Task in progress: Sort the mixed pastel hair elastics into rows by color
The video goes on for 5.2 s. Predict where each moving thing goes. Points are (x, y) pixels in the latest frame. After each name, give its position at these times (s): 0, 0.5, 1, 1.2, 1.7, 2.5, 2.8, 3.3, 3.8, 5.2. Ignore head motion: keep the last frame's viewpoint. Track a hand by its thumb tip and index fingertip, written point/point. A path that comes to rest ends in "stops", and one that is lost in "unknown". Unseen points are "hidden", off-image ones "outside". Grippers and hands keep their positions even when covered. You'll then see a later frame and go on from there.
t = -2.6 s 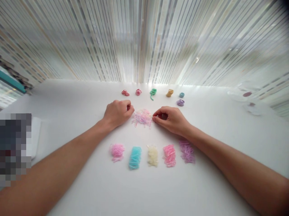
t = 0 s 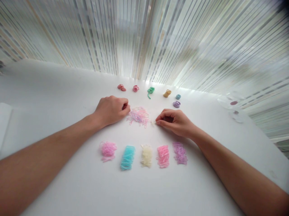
pale yellow hair elastic: (153, 123) (155, 124) (155, 124) (155, 124) (155, 124) (154, 126) (154, 125) (150, 146) (147, 152) hidden
right hand: (156, 122)/(156, 122) (158, 122)/(159, 122) (161, 119)/(161, 120) (161, 118)/(161, 118) (159, 120)/(160, 121) (159, 129)/(159, 129) (158, 128)/(159, 130) (156, 145)/(156, 149) (154, 152)/(153, 156) (157, 119)/(156, 120)

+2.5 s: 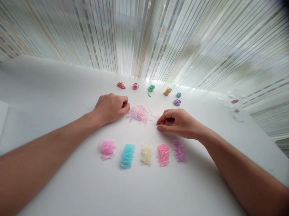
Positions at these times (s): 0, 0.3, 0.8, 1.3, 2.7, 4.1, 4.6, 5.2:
pale yellow hair elastic: (154, 124) (154, 123) (150, 145) (147, 150) hidden hidden hidden hidden
pale yellow hair elastic: hidden hidden hidden hidden (153, 117) (153, 118) (155, 119) (149, 158)
right hand: (159, 128)/(159, 128) (158, 126)/(159, 128) (156, 143)/(156, 147) (154, 151)/(153, 155) (157, 118)/(156, 119) (157, 119)/(157, 120) (159, 119)/(160, 121) (157, 158)/(157, 166)

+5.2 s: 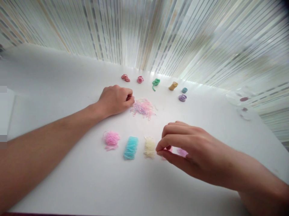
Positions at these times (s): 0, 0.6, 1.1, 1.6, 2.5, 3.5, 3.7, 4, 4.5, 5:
pale yellow hair elastic: (153, 151) (148, 157) (148, 161) stops
pale yellow hair elastic: (156, 108) (156, 108) (156, 108) (156, 108) (156, 108) (155, 108) (155, 108) (158, 112) (161, 114) (161, 115)
right hand: (161, 150)/(160, 158) (157, 155)/(162, 166) (157, 157)/(164, 169) (159, 174)/(171, 185) (165, 164)/(173, 174) (161, 120)/(155, 116) (160, 120)/(155, 115) (164, 120)/(160, 120) (166, 116)/(165, 115) (166, 114)/(165, 117)

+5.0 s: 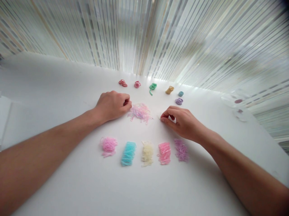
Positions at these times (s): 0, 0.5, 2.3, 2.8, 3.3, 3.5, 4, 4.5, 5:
pale yellow hair elastic: (158, 119) (156, 141) (149, 167) (147, 165) stops
right hand: (163, 118)/(163, 121) (163, 140)/(163, 145) (156, 171)/(166, 182) unknown

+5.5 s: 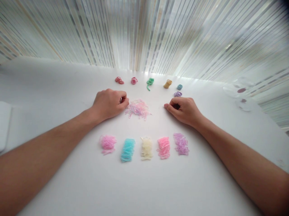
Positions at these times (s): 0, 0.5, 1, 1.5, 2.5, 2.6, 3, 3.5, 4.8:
pale yellow hair elastic: hidden hidden hidden hidden hidden hidden hidden (147, 109) (155, 108)
right hand: (166, 106)/(174, 111) (166, 106)/(174, 111) (166, 105)/(174, 111) (166, 105)/(174, 110) (165, 105)/(174, 111) (165, 105)/(173, 111) (157, 109)/(157, 111) (150, 109)/(149, 110) (161, 106)/(160, 109)

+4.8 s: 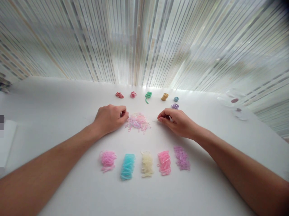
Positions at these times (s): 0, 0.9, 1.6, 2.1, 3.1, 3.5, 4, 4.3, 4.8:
pale yellow hair elastic: (155, 119) (154, 122) (156, 123) (150, 145) (147, 152) (146, 153) hidden hidden hidden
right hand: (160, 119)/(159, 121) (159, 121)/(159, 123) (159, 122)/(160, 124) (153, 142)/(155, 147) (152, 148)/(153, 154) (159, 122)/(159, 125) (156, 122)/(156, 123) (153, 124)/(152, 126) (152, 123)/(151, 125)

